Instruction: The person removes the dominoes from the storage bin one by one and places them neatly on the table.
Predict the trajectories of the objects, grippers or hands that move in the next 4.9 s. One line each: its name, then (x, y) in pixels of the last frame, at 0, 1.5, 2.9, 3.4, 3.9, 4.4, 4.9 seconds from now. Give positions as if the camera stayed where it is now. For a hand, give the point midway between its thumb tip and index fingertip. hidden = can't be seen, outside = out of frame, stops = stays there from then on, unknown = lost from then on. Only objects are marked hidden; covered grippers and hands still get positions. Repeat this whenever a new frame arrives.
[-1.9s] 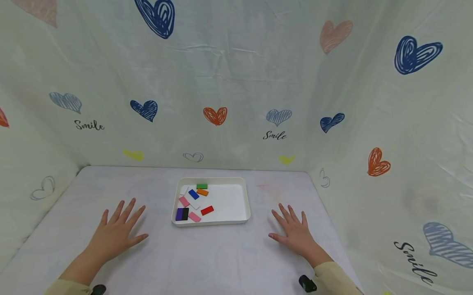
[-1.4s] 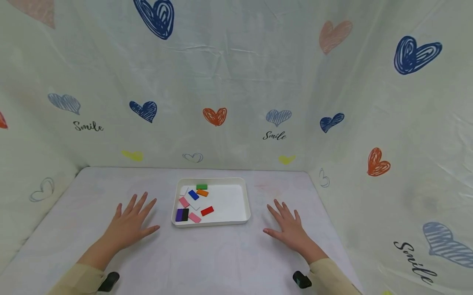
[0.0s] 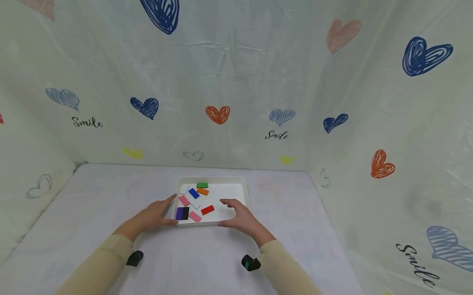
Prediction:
red domino: (208, 210) (207, 210) (207, 211) (207, 212) (206, 213) (210, 214) (224, 212)
right hand: (215, 212) (204, 212) (204, 213) (203, 215) (203, 215) (208, 216) (222, 214)

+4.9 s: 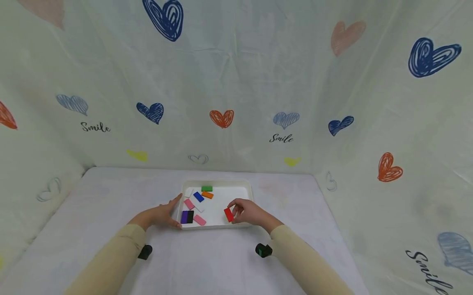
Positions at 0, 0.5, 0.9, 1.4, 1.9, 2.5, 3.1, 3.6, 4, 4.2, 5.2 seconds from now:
red domino: (228, 215) (247, 210) (257, 206) (262, 208) (262, 210) stops
right hand: (226, 217) (246, 212) (256, 209) (261, 211) (262, 213) (262, 214) (261, 214) (261, 212) (253, 204) (247, 203) (206, 209)

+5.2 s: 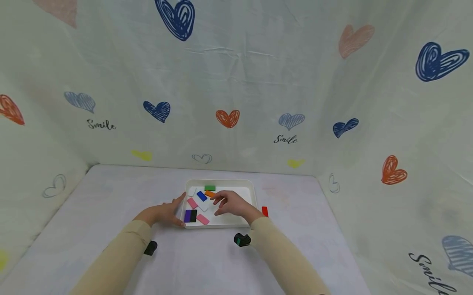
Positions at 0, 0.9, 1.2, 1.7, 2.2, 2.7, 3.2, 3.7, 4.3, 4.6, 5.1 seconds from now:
pink domino: (203, 220) (203, 220) (203, 220) (203, 219) (205, 217) (210, 212) (222, 211) (240, 208) (256, 208) (264, 207) (271, 211)
right hand: (210, 208) (199, 219) (199, 220) (199, 221) (202, 219) (207, 214) (220, 213) (238, 211) (255, 210) (264, 210) (272, 214)

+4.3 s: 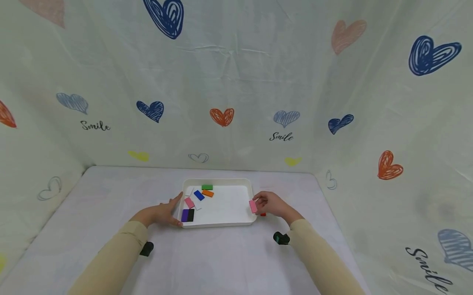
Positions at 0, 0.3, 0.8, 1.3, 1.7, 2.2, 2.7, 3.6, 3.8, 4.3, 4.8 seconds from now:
pink domino: (253, 206) (261, 206) (268, 210) stops
right hand: (252, 208) (261, 209) (269, 212) (269, 211) (269, 212) (269, 213) (269, 212) (265, 204) (258, 201) (242, 199) (221, 202)

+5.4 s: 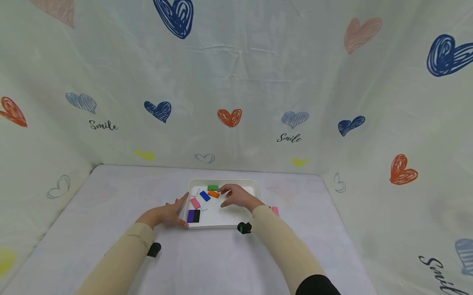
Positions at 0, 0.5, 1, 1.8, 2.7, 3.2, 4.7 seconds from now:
orange domino: (214, 194) (214, 194) (213, 195) (212, 196) (215, 199) (221, 201) (263, 206)
right hand: (215, 200) (210, 200) (208, 200) (207, 199) (211, 202) (216, 204) (260, 210)

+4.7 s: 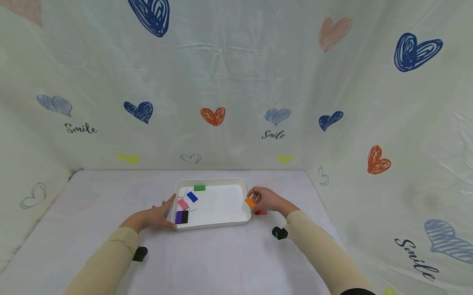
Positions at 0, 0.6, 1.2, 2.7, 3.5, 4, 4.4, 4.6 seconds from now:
orange domino: (251, 203) (265, 205) (269, 206) stops
right hand: (247, 207) (263, 208) (267, 209) (268, 210) (252, 199) (231, 201) (212, 205) (202, 209)

